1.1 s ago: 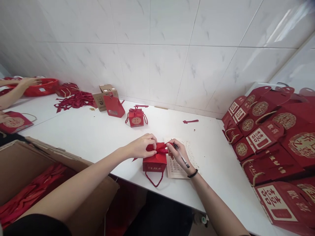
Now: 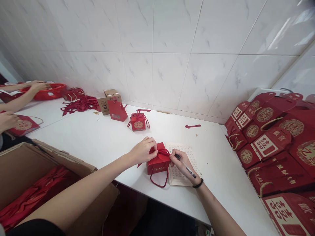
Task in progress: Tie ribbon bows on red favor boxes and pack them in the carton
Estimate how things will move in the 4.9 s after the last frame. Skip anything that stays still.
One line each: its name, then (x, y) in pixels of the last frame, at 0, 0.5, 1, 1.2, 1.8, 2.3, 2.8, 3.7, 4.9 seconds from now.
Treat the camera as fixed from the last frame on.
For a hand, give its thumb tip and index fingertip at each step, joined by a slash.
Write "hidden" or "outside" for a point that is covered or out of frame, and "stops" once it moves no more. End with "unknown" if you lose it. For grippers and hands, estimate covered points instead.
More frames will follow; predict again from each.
clear pen with black ends: (185, 167) (186, 166) (190, 165) (190, 165) (173, 160) stops
left hand: (156, 152)/(155, 152) (156, 151)/(154, 153) (155, 151)/(155, 153) (155, 151)/(155, 153) (155, 153)/(154, 153) (158, 152)/(154, 153) (158, 152)/(155, 153) (156, 151)/(154, 151) (151, 147)/(154, 152)
right hand: (170, 155)/(172, 162) (169, 155)/(173, 163) (170, 157)/(175, 164) (170, 158)/(176, 165) (182, 152)/(176, 149) (177, 146)/(172, 154) (172, 147)/(171, 152) (172, 161)/(179, 169) (161, 214)/(170, 221)

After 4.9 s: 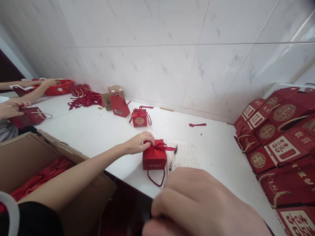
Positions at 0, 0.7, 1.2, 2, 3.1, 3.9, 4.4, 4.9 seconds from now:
left hand: (149, 143)/(153, 149) (151, 147)/(151, 151) (152, 148)/(151, 150) (152, 149)/(152, 150) (146, 149)/(152, 154) (155, 157)/(152, 156) stops
right hand: (146, 218)/(158, 227) (141, 156)/(138, 158) (140, 158)/(138, 160) (141, 169)/(139, 171) (139, 184)/(140, 177) (144, 189)/(144, 182) (131, 187)/(140, 186) (128, 194)/(142, 188)

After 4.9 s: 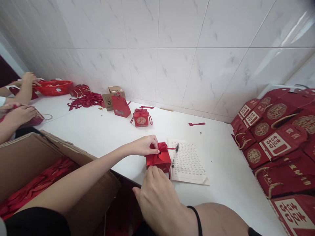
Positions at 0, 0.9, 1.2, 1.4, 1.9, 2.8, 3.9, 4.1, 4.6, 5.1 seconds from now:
left hand: (160, 152)/(156, 154) (159, 150)/(156, 152) (159, 149)/(155, 151) (159, 149)/(155, 152) (159, 150)/(156, 153) (158, 151)/(156, 153) (150, 142)/(144, 149) (151, 141)/(146, 147) stops
right hand: (136, 189)/(148, 182) (172, 148)/(177, 153) (176, 156)/(181, 159) (176, 157)/(182, 159) (181, 164)/(186, 163) (166, 147)/(163, 145) (163, 146)/(167, 152) (165, 146)/(169, 152) (163, 148)/(168, 152) (162, 146)/(166, 153)

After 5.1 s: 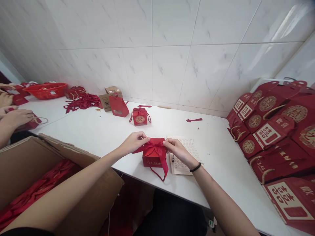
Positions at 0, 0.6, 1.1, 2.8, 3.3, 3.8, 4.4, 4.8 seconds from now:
red square favor box with ribbon bow: (154, 153) (156, 152) (159, 154) outside hidden hidden hidden hidden
clear pen with black ends: hidden hidden (175, 154) hidden (189, 151) (195, 193) (196, 188) (196, 182)
left hand: (150, 138)/(146, 143) (148, 140)/(145, 146) (160, 165)/(161, 144) outside unknown
right hand: (162, 142)/(166, 149) (165, 143)/(169, 148) (175, 148)/(177, 145) unknown

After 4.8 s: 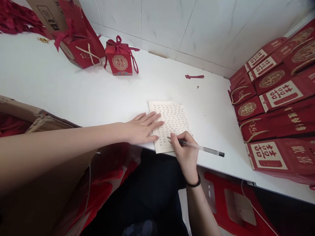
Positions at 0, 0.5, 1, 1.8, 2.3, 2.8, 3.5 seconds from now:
clear pen with black ends: (196, 147) (192, 144) (192, 143) (207, 146) (196, 141) (195, 146) (193, 153)
red square favor box with gold emblem and bow: (119, 58) (119, 58) (119, 58) (119, 58) (114, 59) (116, 58) (131, 132)
right hand: (173, 134)/(176, 144) (172, 136)/(178, 149) (173, 137)/(179, 148) (186, 134)/(187, 147) (177, 132)/(177, 144) unknown

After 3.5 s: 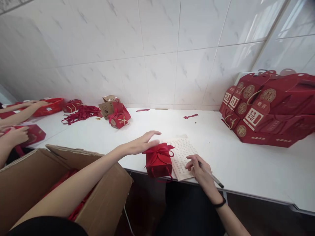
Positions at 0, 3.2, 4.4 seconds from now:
clear pen with black ends: (209, 174) (205, 166) (215, 176)
left hand: (159, 144)/(161, 136) (35, 203)/(16, 221) (163, 176)/(175, 160)
right hand: (191, 155)/(187, 159) (188, 159)/(188, 164) (189, 160)/(196, 169)

